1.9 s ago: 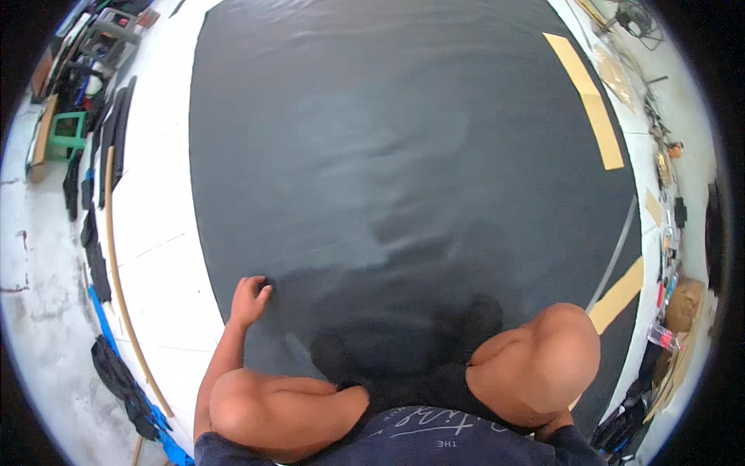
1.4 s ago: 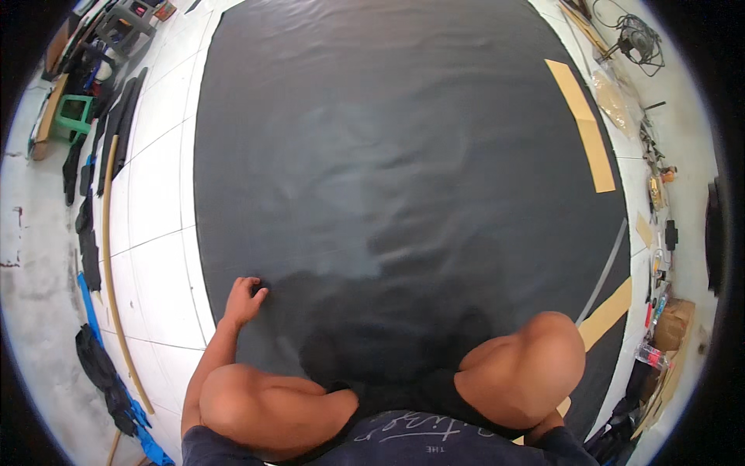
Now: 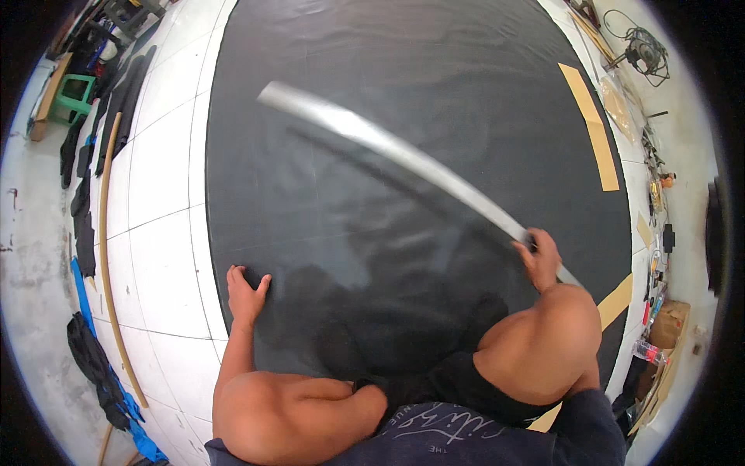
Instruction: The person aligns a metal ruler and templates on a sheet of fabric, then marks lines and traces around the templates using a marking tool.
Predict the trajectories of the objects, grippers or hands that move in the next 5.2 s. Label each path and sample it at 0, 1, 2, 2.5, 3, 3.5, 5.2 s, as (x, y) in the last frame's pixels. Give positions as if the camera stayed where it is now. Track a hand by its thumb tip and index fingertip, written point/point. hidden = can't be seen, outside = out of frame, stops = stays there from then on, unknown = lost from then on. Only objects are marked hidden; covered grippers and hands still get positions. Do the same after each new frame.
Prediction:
long metal ruler: (436, 175) (424, 230) (409, 225) (369, 231) (382, 238) (365, 233) (382, 236)
left hand: (266, 278)/(241, 268) (245, 258)/(220, 253) (247, 259)/(219, 256) (253, 258)/(223, 257) (253, 260)/(223, 259) (253, 261)/(223, 260) (266, 257)/(225, 254)
right hand: (516, 244)/(529, 232) (479, 231)/(488, 212) (518, 239)/(534, 221) (524, 235)/(536, 220) unknown

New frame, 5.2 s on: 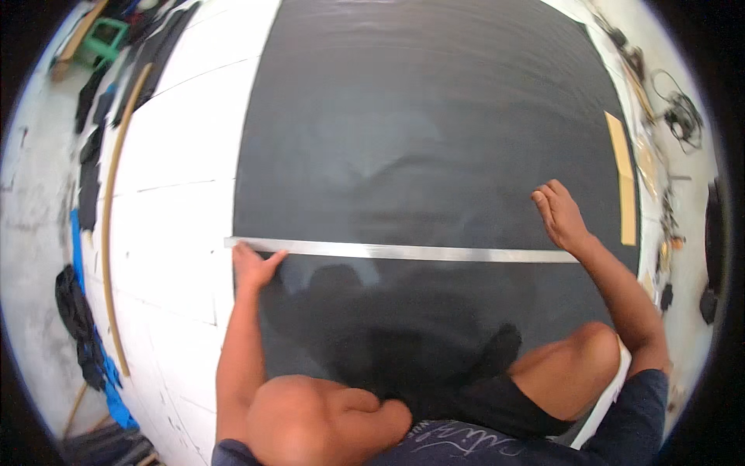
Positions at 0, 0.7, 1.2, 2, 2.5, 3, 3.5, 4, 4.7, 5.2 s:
long metal ruler: (417, 253) (381, 254) (402, 257) (429, 259) (418, 261) (409, 257) (419, 253) (481, 269) (566, 257) (567, 256)
thin yellowish marking tool: hidden hidden hidden (576, 249) (566, 246) (553, 241) (538, 236) (553, 278) (606, 262) (617, 266)
left hand: (285, 253)/(239, 242) (285, 264)/(245, 245) (288, 261)/(245, 247) (265, 255)/(224, 244) (272, 263)/(228, 251) (274, 261)/(231, 248) (275, 255)/(231, 238) (312, 267)/(273, 246) (455, 273)/(424, 245) (489, 260)/(486, 244)
right hand: (538, 192)/(536, 192) (243, 237)/(244, 235) (317, 254)/(316, 249) (569, 247)/(567, 248) (453, 251)/(456, 249) (264, 255)/(264, 249) (531, 258)/(530, 249) (539, 288)/(545, 274) (598, 261)/(602, 258) (608, 260)/(610, 258)

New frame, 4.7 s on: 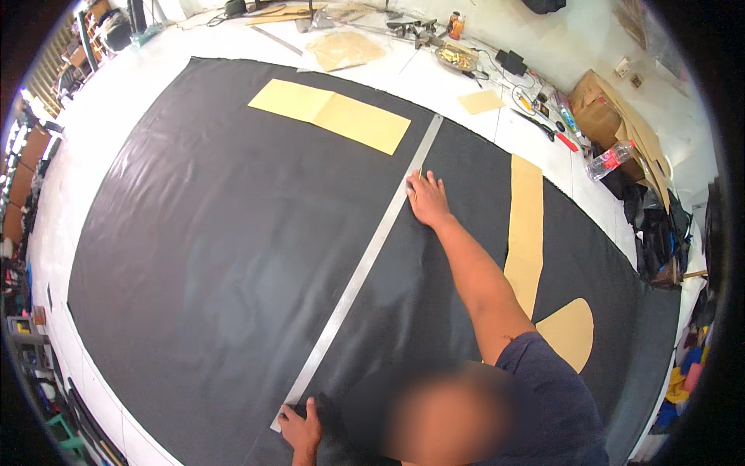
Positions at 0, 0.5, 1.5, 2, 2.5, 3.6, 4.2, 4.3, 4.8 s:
thin yellowish marking tool: (417, 176) (431, 158) (427, 164) stops
left hand: (311, 401)/(279, 406) (312, 371)/(296, 367) (311, 374)/(296, 370) stops
right hand: (409, 190)/(410, 179) (417, 171)/(417, 163) (413, 174)/(415, 166) (411, 173)/(413, 164) (416, 170)/(418, 161) (417, 169)/(419, 160) (416, 172)/(418, 161) stops

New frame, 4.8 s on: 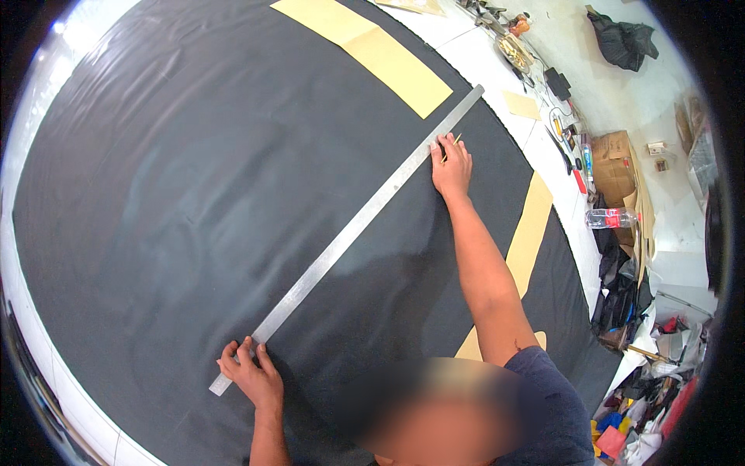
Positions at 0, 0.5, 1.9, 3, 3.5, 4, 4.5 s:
long metal ruler: (361, 220) (361, 219) (352, 231) (371, 212) (375, 206) (373, 204) (355, 237)
thin yellowish marking tool: (453, 146) (452, 142) (328, 247) (470, 95) (426, 143) (341, 242) (567, 386)
left hand: (258, 349)/(247, 340) (257, 348)/(245, 341) (366, 314)/(331, 277) (362, 315)/(323, 275) (363, 313)/(322, 274) (362, 309)/(324, 271) (328, 352)/(299, 316)
right hand: (433, 145)/(440, 135) (430, 145)/(438, 134) (322, 252)/(320, 244) (466, 94)/(469, 96) (460, 101)/(462, 104) (338, 241)/(336, 233) (494, 437)/(508, 427)

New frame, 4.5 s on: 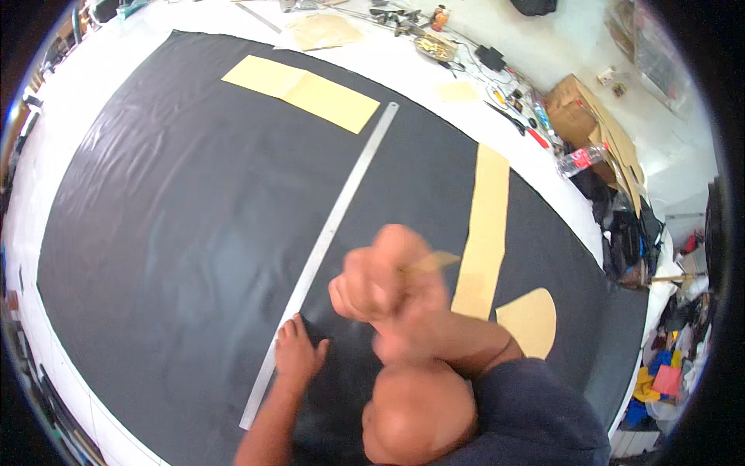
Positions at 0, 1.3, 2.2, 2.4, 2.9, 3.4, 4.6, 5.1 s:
long metal ruler: (324, 242) (313, 267) (311, 269) (311, 268) (301, 298) (277, 356) (254, 283) (137, 267)
thin yellowish marking tool: (426, 263) hidden (352, 360) (352, 361) (362, 357) (324, 289) (265, 296) (504, 307)
left hand: (325, 344)/(294, 318) (261, 424)/(253, 401) (257, 423)/(245, 398) (258, 422)/(244, 398) (256, 416)/(242, 407) (228, 452)/(215, 447) (232, 425)/(218, 425) (179, 389)/(174, 394)
right hand: (360, 311)/(373, 304) (342, 337)/(346, 330) (350, 366)/(354, 356) (350, 367)/(354, 357) (353, 364)/(360, 351) (330, 306)/(308, 276) (276, 308)/(264, 280) (490, 302)/(499, 304)

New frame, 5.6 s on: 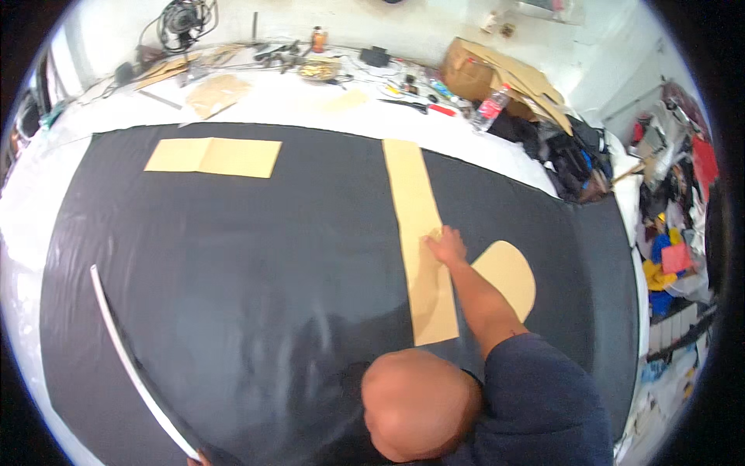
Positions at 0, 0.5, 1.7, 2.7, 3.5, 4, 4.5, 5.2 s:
long metal ruler: (132, 375) (146, 381) (173, 402) (173, 402) (173, 402) (173, 402) (173, 402) (179, 396)
wide tan rectangular paper template: (211, 156) (211, 156) (209, 291) (114, 324) (125, 313) (130, 267) (127, 255) (91, 300)
thin yellowish marking tool: (386, 241) (293, 204) hidden hidden hidden hidden (16, 305) (76, 351)
left hand: (204, 449)/(199, 454) (224, 453)/(217, 461) (284, 367)/(291, 385) (55, 381)/(62, 377) (30, 310)/(38, 311) (25, 236)/(20, 280) (37, 289)/(47, 305) (169, 373)/(185, 404)
right hand: (426, 243)/(445, 235) (299, 207)/(298, 197) (352, 389)/(350, 378) (37, 298)/(46, 278) (22, 245)/(40, 266) unknown

